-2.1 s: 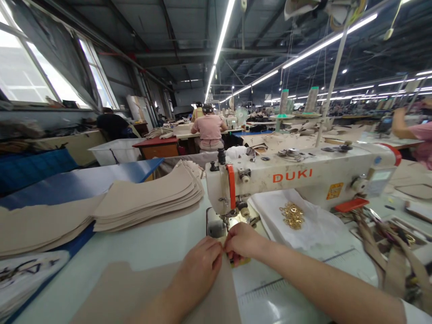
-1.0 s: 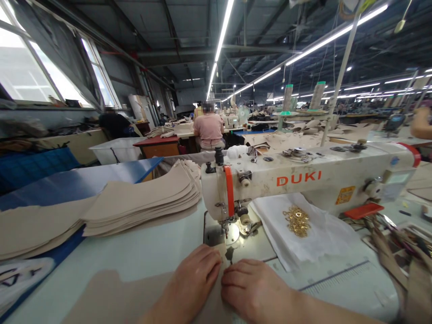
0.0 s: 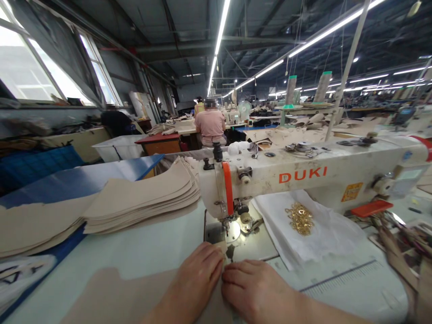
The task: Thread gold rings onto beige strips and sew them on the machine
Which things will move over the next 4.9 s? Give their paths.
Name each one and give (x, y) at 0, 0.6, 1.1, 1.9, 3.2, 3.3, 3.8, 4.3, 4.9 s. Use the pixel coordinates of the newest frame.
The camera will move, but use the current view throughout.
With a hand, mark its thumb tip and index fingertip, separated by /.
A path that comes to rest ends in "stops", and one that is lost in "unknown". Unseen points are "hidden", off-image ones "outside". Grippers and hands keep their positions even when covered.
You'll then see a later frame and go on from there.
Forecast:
beige fabric panel: (142, 296) (137, 305) (141, 294) (158, 265) (160, 260) (162, 260) (161, 260) (159, 263) (123, 313)
left hand: (223, 257)/(226, 267) (219, 267)/(229, 268) (221, 258)/(230, 261) (223, 235)/(231, 235) (220, 244)/(230, 236) (220, 242)/(229, 235) (221, 240)/(230, 233) (221, 238)/(230, 232) (202, 277)/(216, 260)
right hand: (225, 305)/(227, 300) (225, 286)/(225, 279) (226, 277)/(225, 271) (231, 250)/(228, 246) (227, 262)/(228, 257) (227, 260)/(228, 256) (228, 260)/(228, 255) (229, 256)/(226, 253) (216, 300)/(216, 295)

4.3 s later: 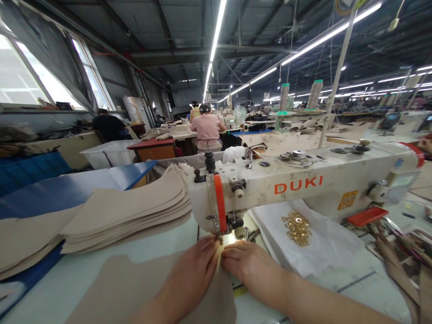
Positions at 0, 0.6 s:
beige fabric panel: (145, 288) outside
left hand: (216, 254)/(226, 247) (194, 302)/(210, 280)
right hand: (224, 274)/(221, 270) outside/(209, 323)

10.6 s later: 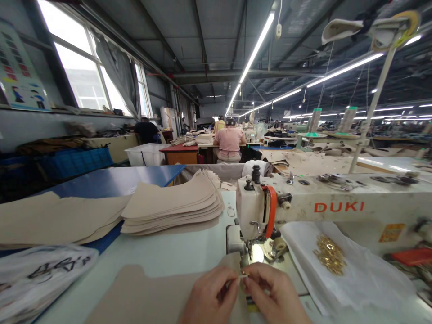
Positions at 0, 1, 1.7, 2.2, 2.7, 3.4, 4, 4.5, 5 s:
beige fabric panel: (165, 299) (165, 299) (165, 299) (165, 299) (165, 299) (165, 299) (164, 303) (169, 309) (167, 309)
gold ring: (244, 273) (242, 285) (240, 287) (242, 290) (245, 287) (244, 283) (247, 275) hidden hidden
small beige strip: (240, 277) (239, 289) (237, 294) (240, 292) (243, 290) (240, 285) (243, 278) (245, 272) (245, 267)
left hand: (235, 278)/(239, 289) (243, 278)/(241, 277) (237, 297)/(232, 291) (237, 295)/(232, 290) (246, 294)/(235, 286) (236, 286)/(233, 285) (229, 283)/(233, 269) (238, 282)/(244, 288) (239, 277)/(244, 290)
right hand: (246, 280)/(241, 290) (240, 287)/(245, 292) (240, 297)/(245, 292) (244, 291)/(248, 295) (250, 293)/(252, 298) (245, 288)/(243, 292) (246, 284)/(247, 285) unknown

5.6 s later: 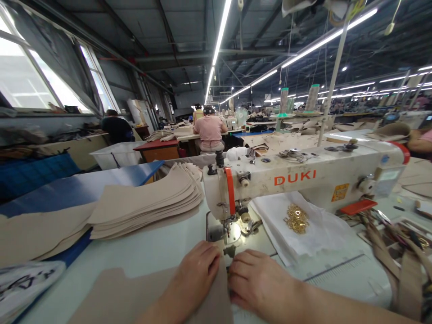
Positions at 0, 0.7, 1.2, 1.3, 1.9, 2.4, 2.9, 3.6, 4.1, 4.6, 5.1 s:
beige fabric panel: (143, 297) (148, 291) (147, 293) (147, 293) (147, 292) (147, 293) (143, 299) (160, 273) (168, 260) (164, 266) (162, 269)
left hand: (215, 256)/(222, 263) (218, 255)/(223, 264) (220, 253)/(223, 263) (220, 253)/(223, 263) (220, 253)/(224, 262) (220, 254)/(223, 264) (216, 259)/(225, 263) (224, 242)/(231, 248) (224, 231)/(231, 237) (225, 233)/(231, 237) (222, 242)/(232, 237)
right hand: (228, 299)/(231, 290) (223, 292)/(226, 293) (224, 292)/(226, 293) (224, 292)/(226, 291) (224, 292)/(224, 291) (224, 291)/(224, 289) (224, 281)/(223, 279) (230, 265)/(231, 260) (231, 253)/(230, 250) (230, 252)/(229, 250) (230, 262)/(228, 256)

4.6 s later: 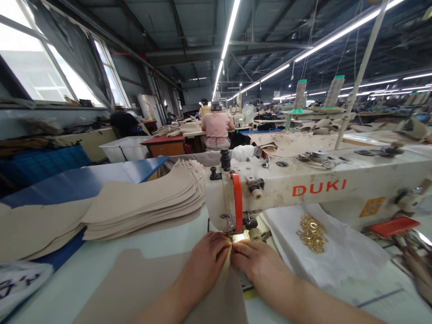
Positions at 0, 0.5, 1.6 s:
left hand: (228, 244)/(235, 250) (224, 255)/(237, 250) (224, 252)/(235, 246)
right hand: (233, 267)/(232, 265) (234, 280)/(231, 273) (233, 275)/(231, 269)

